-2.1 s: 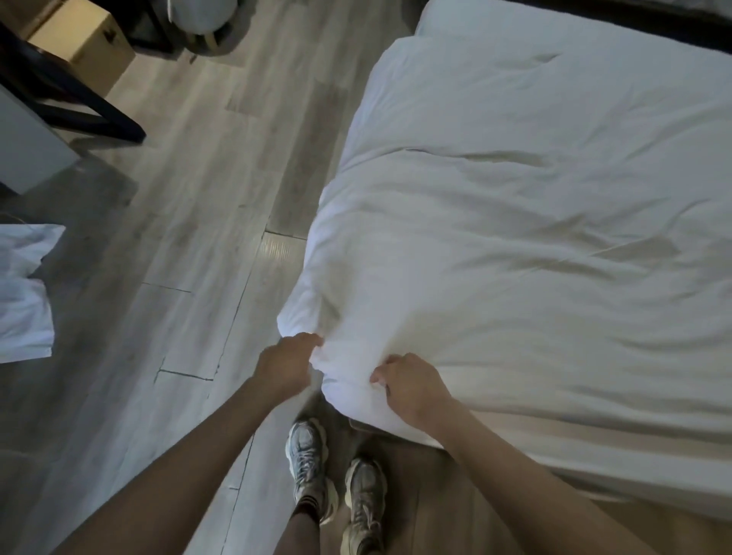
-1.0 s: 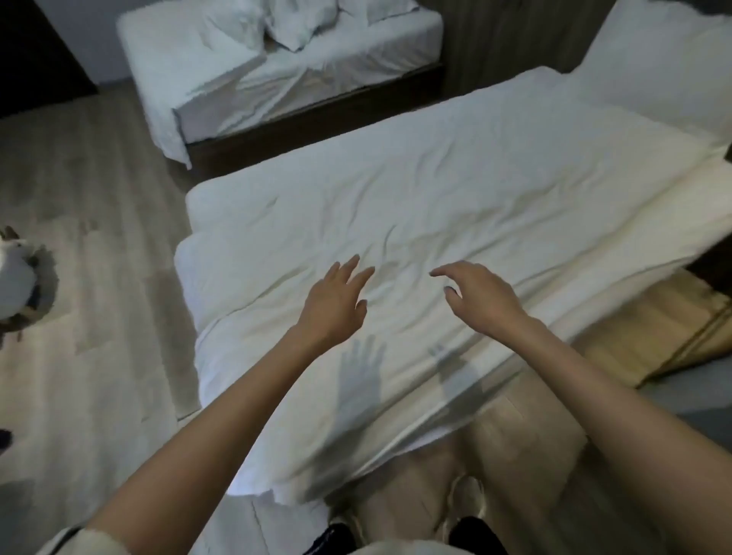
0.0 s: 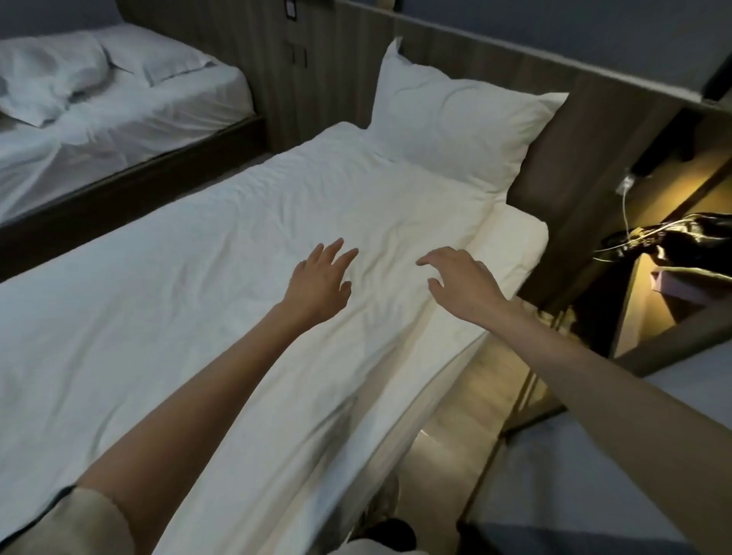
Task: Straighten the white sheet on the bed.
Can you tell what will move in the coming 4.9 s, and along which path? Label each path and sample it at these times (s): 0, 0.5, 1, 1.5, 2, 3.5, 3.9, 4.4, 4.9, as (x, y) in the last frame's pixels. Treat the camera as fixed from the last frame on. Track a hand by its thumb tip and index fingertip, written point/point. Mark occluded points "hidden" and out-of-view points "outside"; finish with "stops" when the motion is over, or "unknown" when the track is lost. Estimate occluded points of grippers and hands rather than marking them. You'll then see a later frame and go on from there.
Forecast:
white quilt: (240, 315) (240, 315) (240, 315) (240, 315) (368, 234) (394, 215) (376, 220) (368, 224) (358, 210)
left hand: (347, 280)/(352, 243) (413, 209)/(405, 189) (431, 225)/(412, 219) (446, 252)/(422, 243) (438, 264)/(434, 261) (419, 207)/(402, 201) (414, 211)/(391, 210) (409, 214)/(390, 211) (377, 164)/(374, 182)
right hand: (433, 275)/(418, 258) (482, 213)/(469, 199) (477, 209)/(459, 201) (466, 229)/(444, 222) (464, 233)/(459, 231) (438, 190)/(441, 181) (415, 193)/(426, 189) (412, 191)/(413, 186) (397, 187)/(398, 178)

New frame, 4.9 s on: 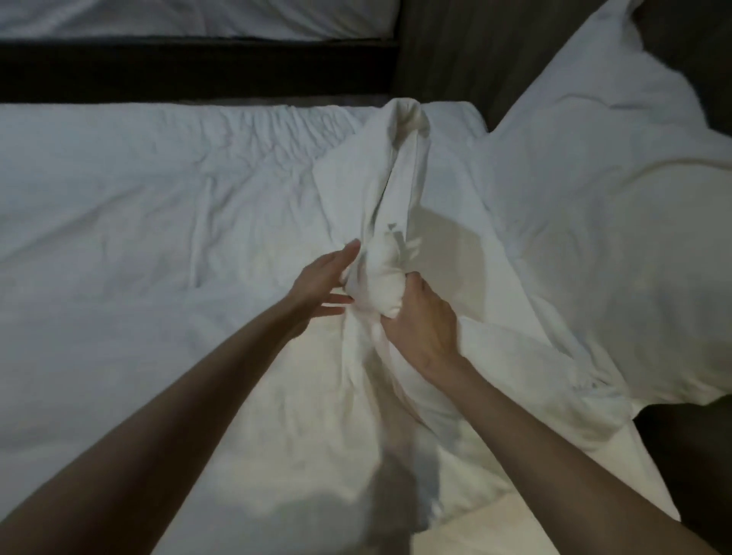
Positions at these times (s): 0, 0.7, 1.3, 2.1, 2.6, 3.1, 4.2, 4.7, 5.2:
white quilt: (252, 315) outside outside outside outside outside outside outside outside
left hand: (360, 243)/(354, 262) outside outside outside outside outside outside outside outside
right hand: (384, 306)/(403, 287) outside outside (44, 389)/(66, 337) outside outside outside outside outside

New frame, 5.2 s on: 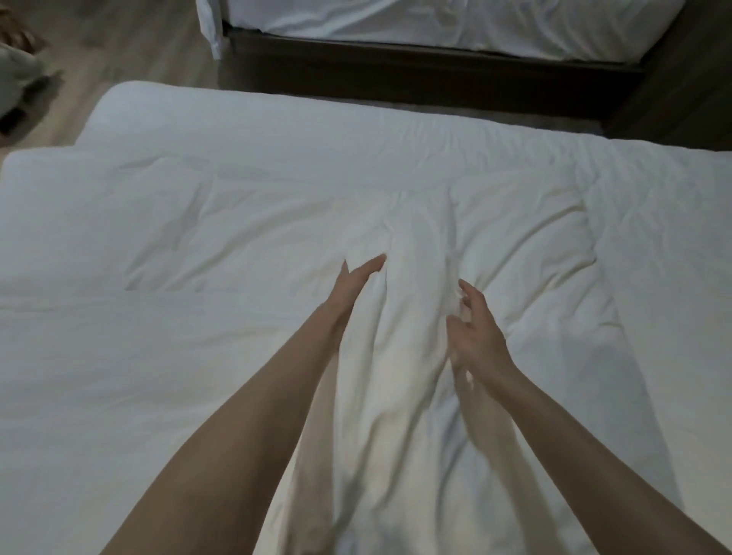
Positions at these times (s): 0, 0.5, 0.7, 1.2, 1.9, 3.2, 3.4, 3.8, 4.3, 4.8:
white quilt: (326, 349) (331, 350) (331, 348) (343, 344) (327, 342) (321, 353) (322, 351) (319, 352) (317, 373) (340, 321)
left hand: (391, 258)/(382, 257) (423, 341)/(431, 290) (411, 289)/(412, 281) (393, 252)/(361, 256) (290, 219)/(303, 241) (364, 512)/(337, 447) outside/(421, 514) outside (413, 385)/(421, 335) (427, 263)/(431, 235)
right hand: (452, 315)/(458, 278) (502, 333)/(500, 306) (495, 323)/(489, 298) (435, 313)/(440, 283) (384, 330)/(404, 294) (530, 539)/(568, 499) outside/(474, 509) outside (473, 402)/(472, 357) (448, 270)/(446, 242)

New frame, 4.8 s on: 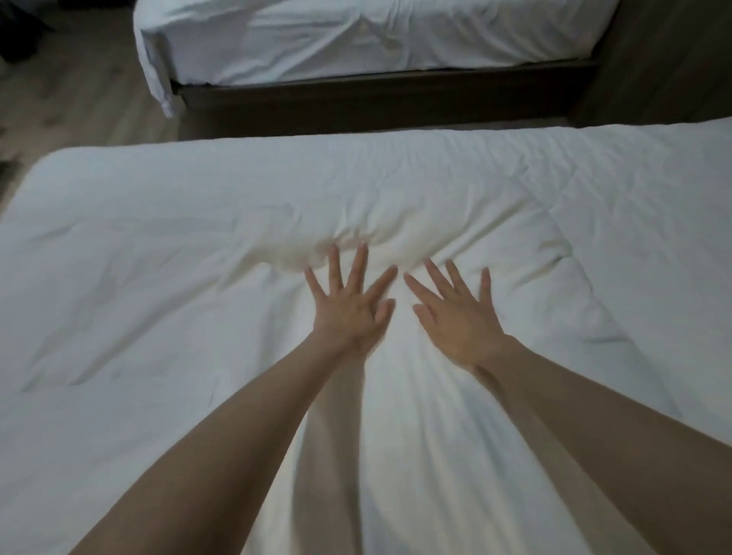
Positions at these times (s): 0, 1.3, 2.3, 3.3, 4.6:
white quilt: (320, 372) (323, 434) (222, 455) stops
left hand: (391, 297)/(392, 263) outside/(470, 487) unknown
right hand: (418, 301)/(411, 268) outside/(574, 508) unknown

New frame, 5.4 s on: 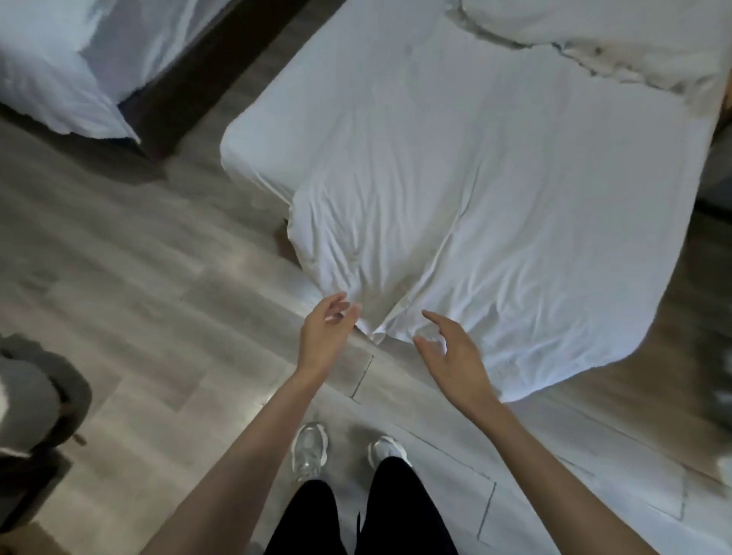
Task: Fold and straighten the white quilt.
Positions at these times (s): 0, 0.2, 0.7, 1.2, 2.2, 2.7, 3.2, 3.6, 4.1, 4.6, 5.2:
white quilt: (515, 172) (515, 172) (515, 172) (515, 172) (445, 220) (448, 243) (483, 163) (497, 129) (540, 99) (523, 109) (514, 121)
left hand: (358, 306)/(348, 294) (363, 311)/(352, 301) (361, 326)/(366, 332) (334, 313)/(359, 316) (354, 312)/(362, 309) (342, 312)/(357, 316) (331, 228)/(330, 235) (425, 40)/(416, 52) outside (525, 32)/(542, 25) (400, 183)/(426, 188)
right hand: (416, 335)/(424, 312) (393, 335)/(401, 323) (393, 347)/(392, 346) (398, 348)/(402, 338) (403, 322)/(391, 315) (389, 335)/(382, 326) (419, 264)/(409, 273) (499, 84)/(493, 100) outside (613, 4)/outside (495, 198)/(480, 211)

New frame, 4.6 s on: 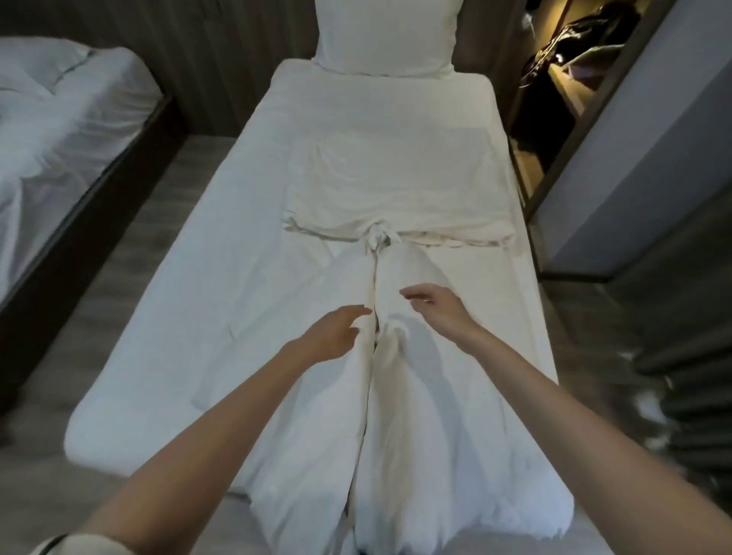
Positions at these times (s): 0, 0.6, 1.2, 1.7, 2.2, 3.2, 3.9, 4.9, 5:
white quilt: (383, 315) (384, 324) (383, 300) (385, 283) (389, 268) (376, 271) stops
left hand: (353, 327)/(367, 307) (286, 491)/(317, 472) (263, 354)/(263, 338) (222, 262)/(220, 250) (265, 174)/(245, 155) (434, 262)/(442, 235) (669, 350)/(647, 318) (647, 263)/(609, 264) (654, 257)/(616, 260)
right hand: (416, 303)/(400, 294) (389, 479)/(380, 491) (466, 383)/(460, 365) (540, 286)/(545, 274) (491, 197)/(521, 160) (507, 292)/(503, 260) outside (717, 228)/(687, 218) (711, 218)/(681, 211)

